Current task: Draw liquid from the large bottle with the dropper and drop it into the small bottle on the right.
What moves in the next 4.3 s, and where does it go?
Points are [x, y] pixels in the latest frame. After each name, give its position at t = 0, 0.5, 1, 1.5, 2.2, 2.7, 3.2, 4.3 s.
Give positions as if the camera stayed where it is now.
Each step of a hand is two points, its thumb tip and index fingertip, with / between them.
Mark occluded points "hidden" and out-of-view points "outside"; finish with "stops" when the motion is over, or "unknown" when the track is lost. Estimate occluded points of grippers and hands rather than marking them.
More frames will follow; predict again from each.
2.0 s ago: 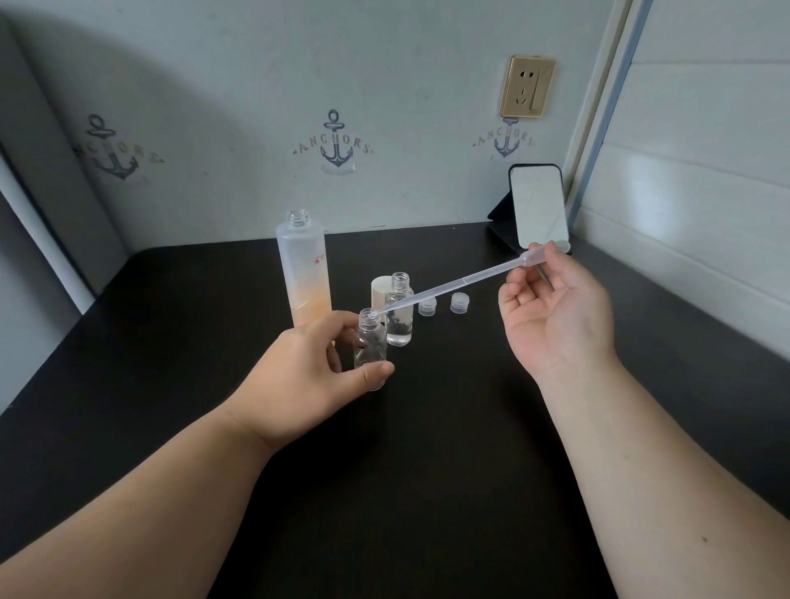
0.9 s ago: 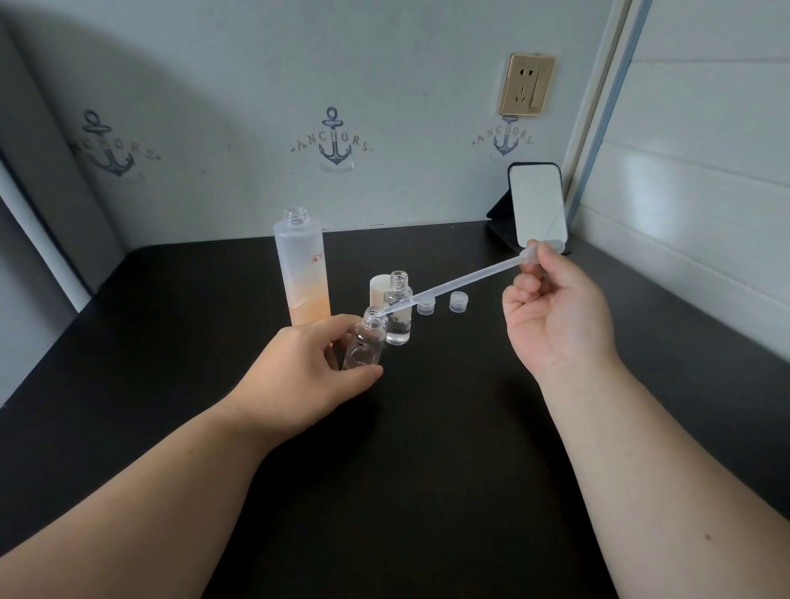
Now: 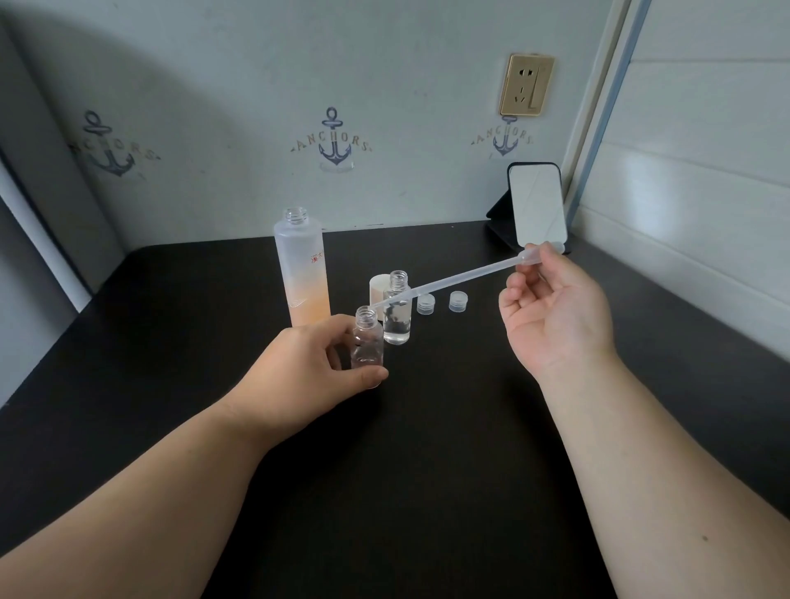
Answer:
clear plastic dropper: [470, 274] [468, 272] [457, 259] [462, 242] [466, 257] [409, 289] [397, 290] [467, 250]
large frosted white-and-orange bottle: [304, 279] [304, 279] [303, 280] [321, 281] [326, 295] [346, 305] [347, 304] [323, 286]
left hand: [385, 373]/[371, 346] [311, 291]/[322, 307] [327, 308]/[310, 289] [325, 314]/[320, 291] [317, 322]/[316, 285] [325, 333]/[322, 285] [324, 333]/[322, 287] [315, 316]/[309, 280]
right hand: [528, 249]/[519, 251] [533, 248]/[522, 253] [525, 247]/[515, 252] [535, 240]/[523, 246] [528, 249]/[526, 250] [449, 279]/[440, 275] [432, 286]/[423, 281] [531, 246]/[518, 245]

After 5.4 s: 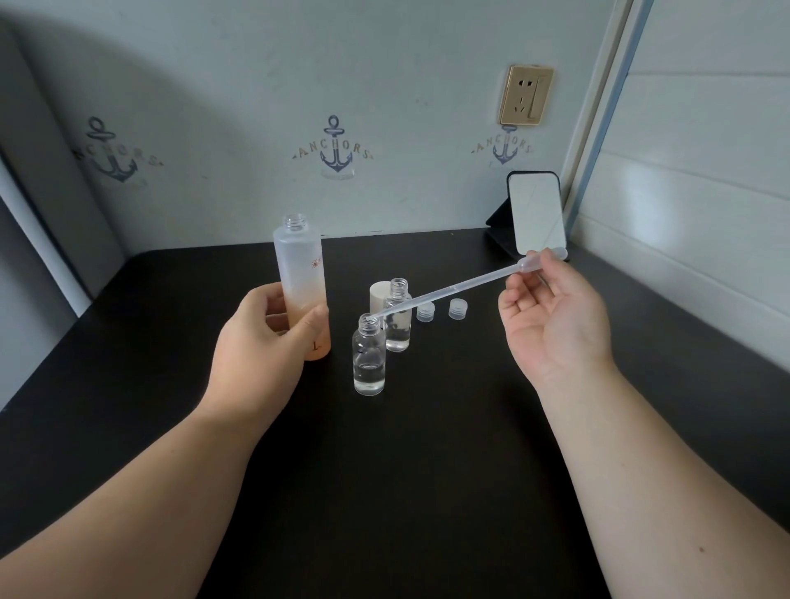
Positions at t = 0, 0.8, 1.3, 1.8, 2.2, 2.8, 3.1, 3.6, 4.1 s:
clear plastic dropper: [473, 282] [473, 282] [477, 282] [474, 283] [474, 283] [469, 277] [459, 275] [462, 246] [474, 261]
large frosted white-and-orange bottle: [302, 285] [302, 285] [302, 285] [302, 285] [302, 285] [302, 285] [303, 286] [320, 286] [327, 298]
left hand: [318, 303]/[292, 281] [386, 376]/[378, 345] [381, 376]/[379, 354] [381, 376]/[380, 341] [384, 381]/[378, 344] [334, 326]/[339, 319] [319, 306]/[272, 268] [330, 319]/[320, 293] [319, 327]/[319, 292]

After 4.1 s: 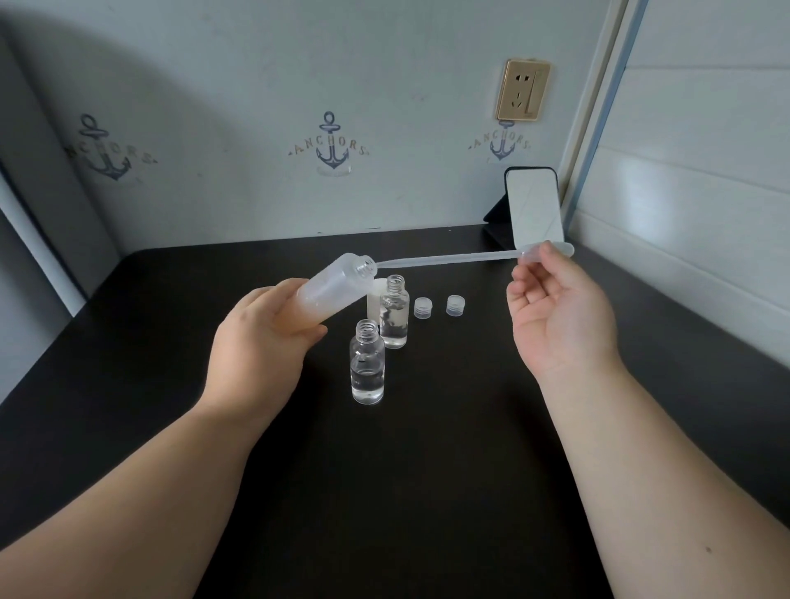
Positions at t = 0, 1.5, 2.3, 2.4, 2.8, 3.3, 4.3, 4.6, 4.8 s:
clear plastic dropper: [472, 257] [405, 293] [470, 257] [469, 268] [468, 282] stops
large frosted white-and-orange bottle: [323, 295] [346, 309] [306, 281] [304, 281] stops
left hand: [316, 325]/[315, 289] [326, 339]/[321, 292] [320, 312]/[309, 303] [322, 311]/[309, 301] [329, 311]/[299, 285] [273, 297]/[272, 288] [380, 385]/[373, 361] stops
right hand: [533, 250]/[531, 253] [447, 282]/[437, 278] [535, 255]/[526, 256] [532, 255]/[526, 260] [530, 253]/[525, 262] [527, 253]/[520, 258] [530, 249]/[526, 249] stops

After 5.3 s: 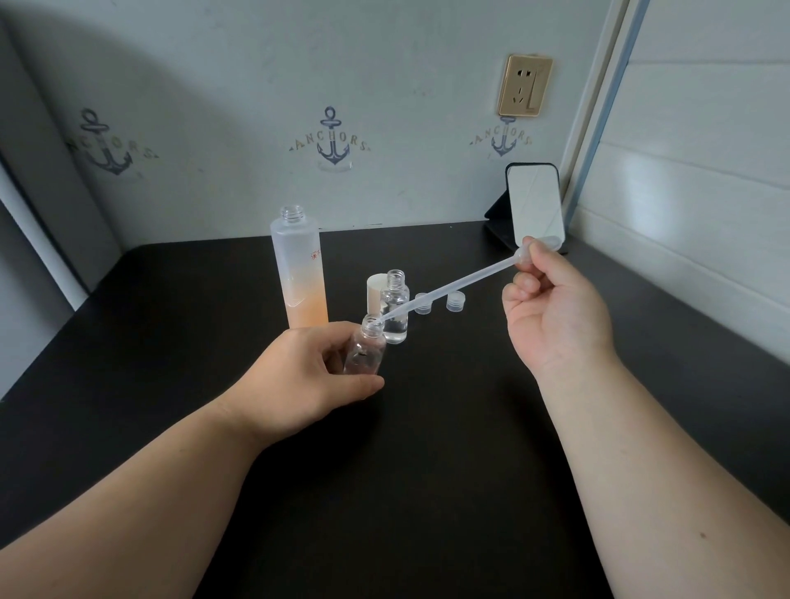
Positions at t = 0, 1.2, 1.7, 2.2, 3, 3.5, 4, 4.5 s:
clear plastic dropper: [469, 279] [462, 266] [467, 248] [470, 247] [420, 285] [400, 292] [406, 289] [454, 258]
large frosted white-and-orange bottle: [300, 278] [300, 278] [315, 278] [324, 286] [350, 303] [352, 304] [349, 303] [336, 295]
left hand: [381, 380]/[380, 345] [309, 298]/[270, 263] [330, 313]/[318, 294] [328, 320]/[323, 282] [330, 334]/[328, 288] [331, 335]/[330, 288] [331, 334]/[328, 289] [319, 323]/[315, 282]
right hand: [523, 248]/[521, 245] [527, 248]/[518, 252] [532, 247]/[524, 249] [534, 241]/[526, 245] [461, 266]/[454, 269] [436, 283]/[425, 280] [445, 276]/[434, 272] [514, 247]/[504, 251]

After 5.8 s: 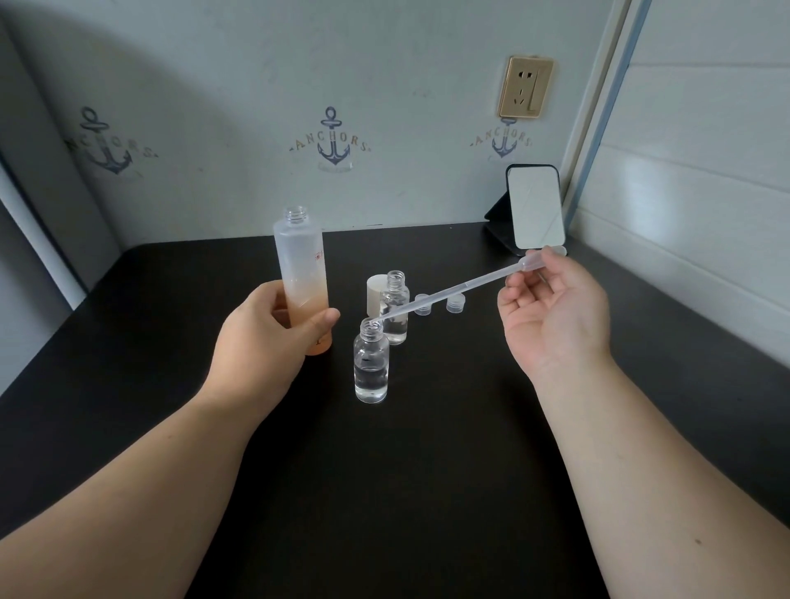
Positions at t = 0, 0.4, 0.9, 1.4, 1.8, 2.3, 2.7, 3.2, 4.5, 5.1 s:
clear plastic dropper: [472, 284] [472, 284] [474, 283] [477, 283] [472, 280] [471, 278] [469, 278] [470, 274] [464, 244] [467, 263]
large frosted white-and-orange bottle: [304, 279] [304, 279] [304, 279] [304, 279] [304, 279] [304, 279] [304, 279] [304, 279] [325, 284] [343, 299]
small clear bottle: [372, 362] [372, 362] [372, 359] [365, 353] [364, 350] [363, 348] [366, 350] [371, 356] stops
left hand: [333, 307]/[300, 279] [298, 305]/[303, 300] [393, 389]/[384, 367] [377, 377]/[379, 349] [378, 376]/[377, 344] [378, 374]/[379, 341] [387, 377]/[380, 352] [375, 357]/[374, 343] [335, 319]/[331, 288] [320, 332]/[324, 289]

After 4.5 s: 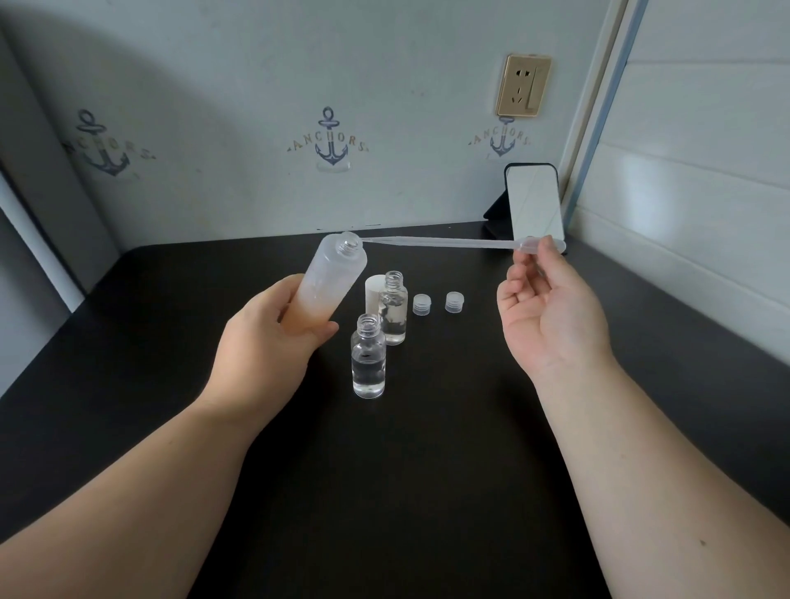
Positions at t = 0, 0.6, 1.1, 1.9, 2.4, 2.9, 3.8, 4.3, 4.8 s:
clear plastic dropper: [462, 243] [465, 262] [403, 294] [401, 291] [435, 266] [466, 254] [465, 282] stops
large frosted white-and-orange bottle: [322, 285] [341, 300] [349, 306] [346, 305] [337, 300] [309, 278] [299, 280] stops
left hand: [333, 320]/[329, 289] [319, 333]/[322, 290] [326, 335]/[329, 293] [323, 335]/[323, 292] [317, 333]/[318, 289] [316, 312]/[306, 295] [324, 301]/[287, 276] [318, 313]/[324, 307] [380, 379]/[374, 353]
right hand: [532, 240]/[521, 244] [519, 247]/[517, 249] [439, 281]/[430, 277] [439, 281]/[430, 278] [485, 253]/[477, 254] [530, 252]/[522, 255] [525, 257]/[518, 261] [527, 251]/[519, 255] [525, 251]/[521, 253]

